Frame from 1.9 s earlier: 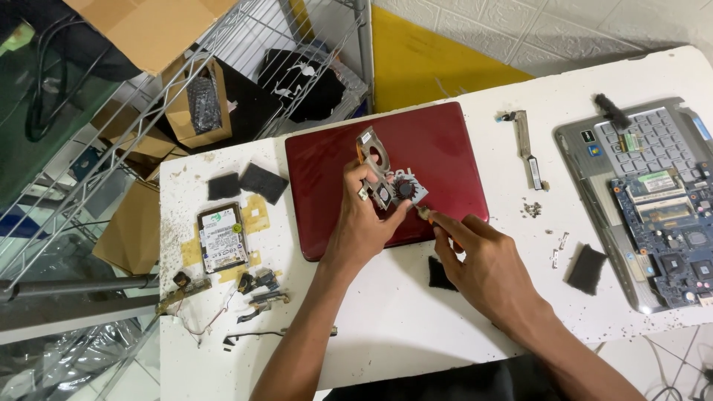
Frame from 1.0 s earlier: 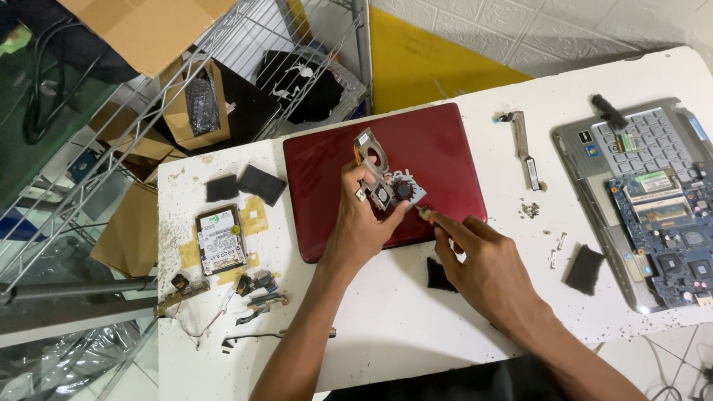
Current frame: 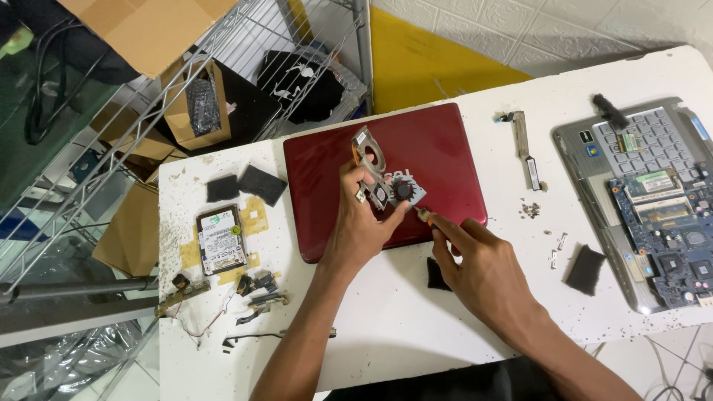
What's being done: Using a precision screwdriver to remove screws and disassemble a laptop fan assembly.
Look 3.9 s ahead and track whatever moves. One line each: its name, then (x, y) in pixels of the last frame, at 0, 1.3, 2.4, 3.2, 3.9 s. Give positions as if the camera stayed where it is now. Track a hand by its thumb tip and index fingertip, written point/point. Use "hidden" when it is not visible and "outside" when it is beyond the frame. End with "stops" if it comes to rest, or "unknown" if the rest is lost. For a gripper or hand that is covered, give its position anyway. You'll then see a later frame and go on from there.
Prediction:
orange and black precision screwdriver: (440, 228) (457, 222) (591, 255) (579, 250) (684, 204)
metal fan housing with heatsink and copper pipe: (371, 167) (370, 169) (453, 220) (490, 238) (461, 236)
left hand: (405, 203)/(371, 184) (406, 203)/(370, 185) (438, 237)/(438, 193) (494, 285)/(478, 188) (473, 270)/(460, 191)
right hand: (436, 237)/(429, 223) (448, 226)/(445, 206) (572, 253)/(563, 267) (527, 256)/(538, 273) (684, 210)/(671, 209)

